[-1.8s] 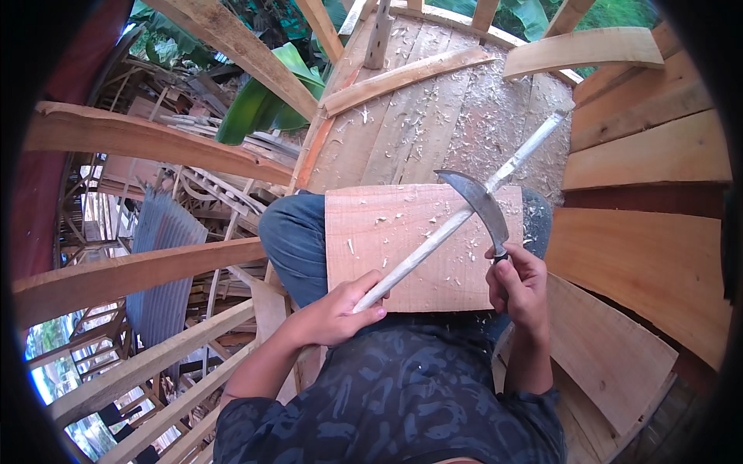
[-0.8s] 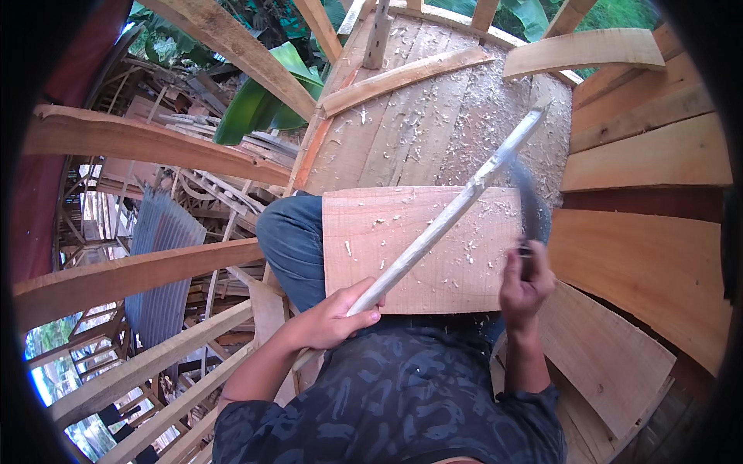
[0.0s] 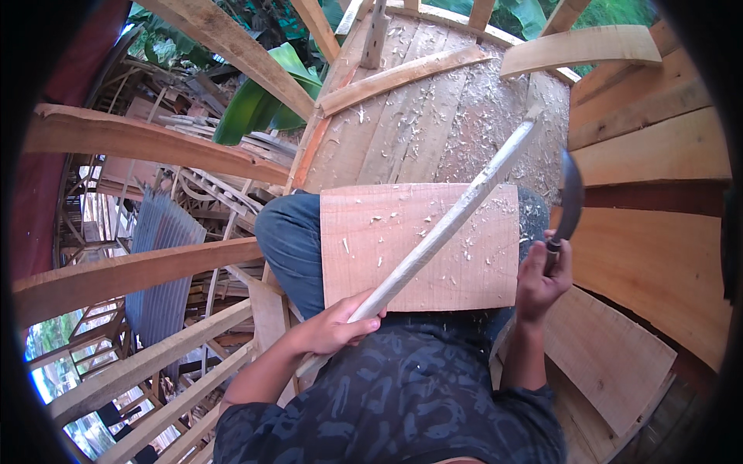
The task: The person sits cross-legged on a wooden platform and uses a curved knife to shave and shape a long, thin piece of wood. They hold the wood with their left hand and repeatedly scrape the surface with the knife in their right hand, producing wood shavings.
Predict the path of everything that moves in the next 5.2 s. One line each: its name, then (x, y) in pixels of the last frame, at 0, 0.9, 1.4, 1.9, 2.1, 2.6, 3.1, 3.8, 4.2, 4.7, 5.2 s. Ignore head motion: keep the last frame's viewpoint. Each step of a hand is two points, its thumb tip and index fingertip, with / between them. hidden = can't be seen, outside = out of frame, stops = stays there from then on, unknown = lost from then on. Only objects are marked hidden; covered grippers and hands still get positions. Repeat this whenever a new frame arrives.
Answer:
curved knife: (571, 205) (481, 225) (547, 213) (498, 222) (499, 223) (520, 215) (501, 227) (532, 212) (532, 224) (499, 222) (493, 219)
long pale wood strip: (442, 230) (439, 208) (466, 228) (459, 230) (456, 239) (471, 232) (463, 228) (465, 227) (482, 250) (469, 240) (464, 234)
left hand: (380, 322)/(383, 315) (378, 310)/(376, 297) (395, 333)/(390, 318) (386, 341)/(382, 324) (385, 340)/(381, 322) (393, 333)/(388, 311) (386, 330)/(381, 312) (388, 331)/(382, 316) (401, 350)/(397, 330) (397, 333)/(398, 319) (393, 331)/(391, 322)
right hand: (536, 239)/(531, 234) (483, 285)/(481, 268) (522, 272)/(516, 255) (494, 285)/(481, 264) (492, 290)/(479, 272) (507, 270)/(505, 248) (499, 285)/(489, 264) (507, 272)/(502, 250) (503, 280)/(498, 255) (494, 281)/(486, 257) (493, 279)/(482, 254)

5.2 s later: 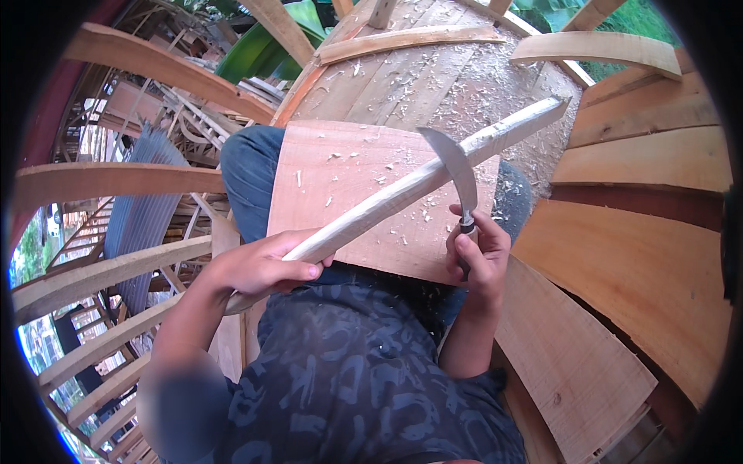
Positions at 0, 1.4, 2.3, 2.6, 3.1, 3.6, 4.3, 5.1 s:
curved knife: (462, 174) (437, 200) (427, 189) (385, 206) (379, 219) (406, 181) (439, 158) (402, 195)
long pale wood strip: (424, 181) (416, 194) (372, 164) (372, 174) (367, 179) (361, 181) (367, 182) (376, 189)
left hand: (321, 271)/(327, 265) (312, 275)/(323, 268) (309, 252)/(295, 224) (311, 267)/(294, 238) (308, 271)/(292, 239) (304, 273)/(292, 239) (306, 273)/(293, 244) (312, 280)/(298, 254)
right hand: (451, 241)/(444, 212) (457, 254)/(455, 224) (423, 222)/(430, 220) (397, 228)/(419, 235) (390, 233)/(419, 236) (417, 198)/(453, 210) (445, 184)/(476, 204) (443, 206)/(449, 203)

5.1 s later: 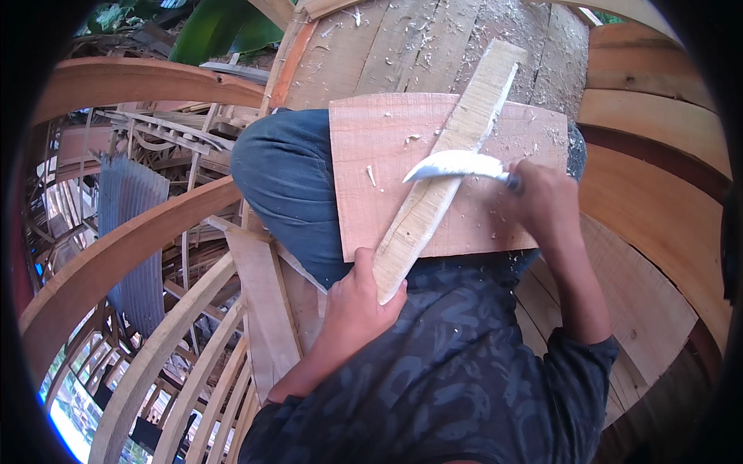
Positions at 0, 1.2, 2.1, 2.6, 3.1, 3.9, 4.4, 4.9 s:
curved knife: (470, 165) (536, 116) (487, 140) (476, 180) (554, 98) (498, 176) (489, 201) (534, 149)
long pale wood strip: (448, 165) (438, 167) (440, 177) (447, 180) (462, 188) (453, 184) (466, 191) (462, 190)
left hand: (401, 284)/(375, 259) (394, 287)/(367, 265) (398, 295)/(371, 273) (401, 296)/(381, 274) (401, 302)/(383, 282) (405, 298)/(376, 287) (406, 298)/(379, 284) (409, 302)/(392, 280)
right hand: (520, 174)/(523, 170) (572, 151)/(576, 153) (540, 153)/(547, 159) (525, 183)/(530, 184) (581, 125)/(587, 129) (521, 177)/(558, 184) (508, 209)/(546, 208) (542, 174)/(567, 197)

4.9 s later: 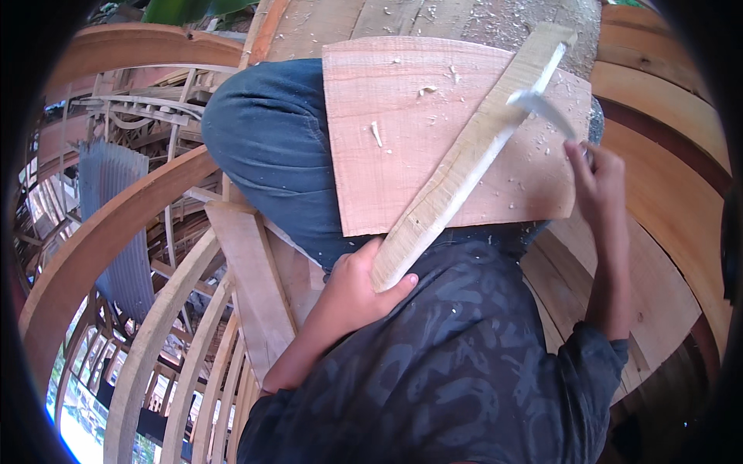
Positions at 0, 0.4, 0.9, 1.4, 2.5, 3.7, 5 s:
curved knife: (551, 115) (485, 162) (521, 113) (482, 162) (496, 117) (529, 118) (484, 153)
long pale wood strip: (472, 153) (458, 142) (454, 133) (463, 138) (457, 138) (455, 134) (442, 133)
left hand: (414, 277)/(393, 252) (403, 280)/(394, 255) (405, 275)/(398, 251) (410, 277)/(400, 251) (408, 274)/(390, 264) (407, 278)/(379, 271) (394, 268)/(372, 264)
right hand: (561, 142)/(583, 169) (501, 177)/(549, 182) (538, 123)/(576, 141) (507, 169)/(551, 173) (507, 171)/(531, 181) (550, 182)/(535, 172) (519, 202)/(506, 189)

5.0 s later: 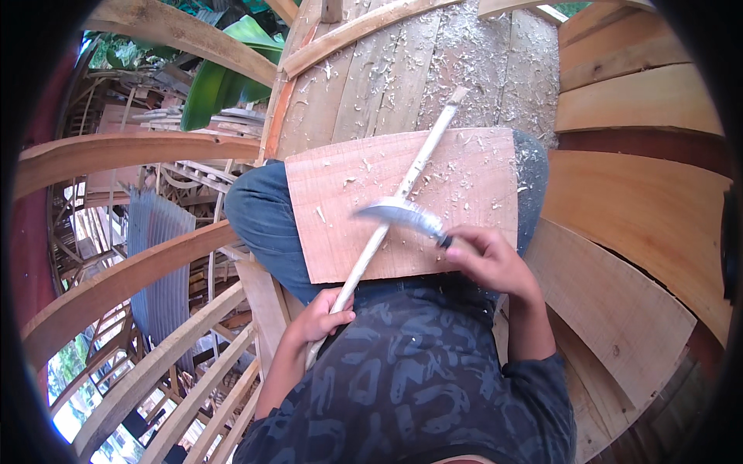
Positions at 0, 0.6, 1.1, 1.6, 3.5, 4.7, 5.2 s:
curved knife: (412, 217) (415, 197) (463, 160) (435, 191) (412, 230) (429, 195) (417, 191)
long pale wood strip: (395, 205) (387, 206) (393, 195) (400, 200) (413, 213) (395, 207) (399, 208)
right hand: (447, 253)/(440, 244) (445, 251)/(435, 243) (470, 225)/(473, 206) (464, 240)/(457, 224) (453, 265)/(450, 246) (467, 237)/(465, 214) (456, 234)/(454, 215)

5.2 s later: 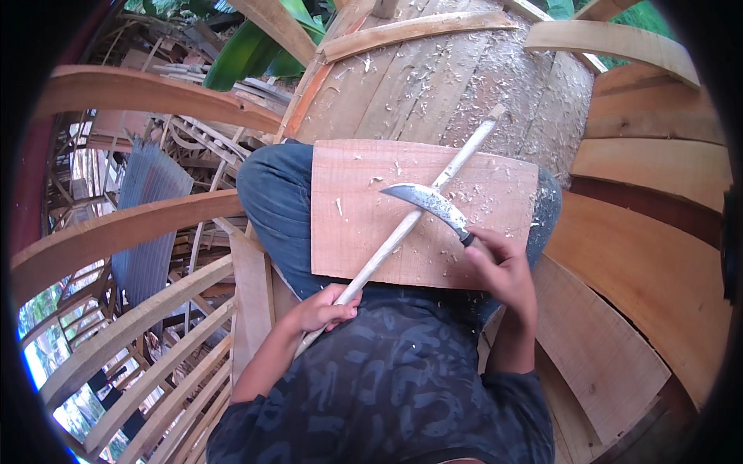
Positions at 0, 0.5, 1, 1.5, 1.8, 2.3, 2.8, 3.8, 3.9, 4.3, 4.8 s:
curved knife: (437, 204) (458, 198) (410, 252) (419, 227) (440, 227) (603, 184) (453, 210) (458, 203) (464, 193) (595, 193) (460, 187)
long pale wood strip: (413, 216) (421, 221) (427, 224) (428, 223) (427, 224) (426, 218) (408, 240) (429, 229) (432, 223) (421, 221) (419, 213)
right hand: (466, 253)/(467, 235) (472, 261)/(475, 235) (454, 282)/(448, 262) (453, 272)/(452, 246) (481, 258)/(481, 236) (561, 228)/(573, 208) (492, 239)/(495, 222) (484, 251)/(485, 231) (483, 249)/(485, 229) (562, 231)/(572, 221) (474, 242)/(482, 223)

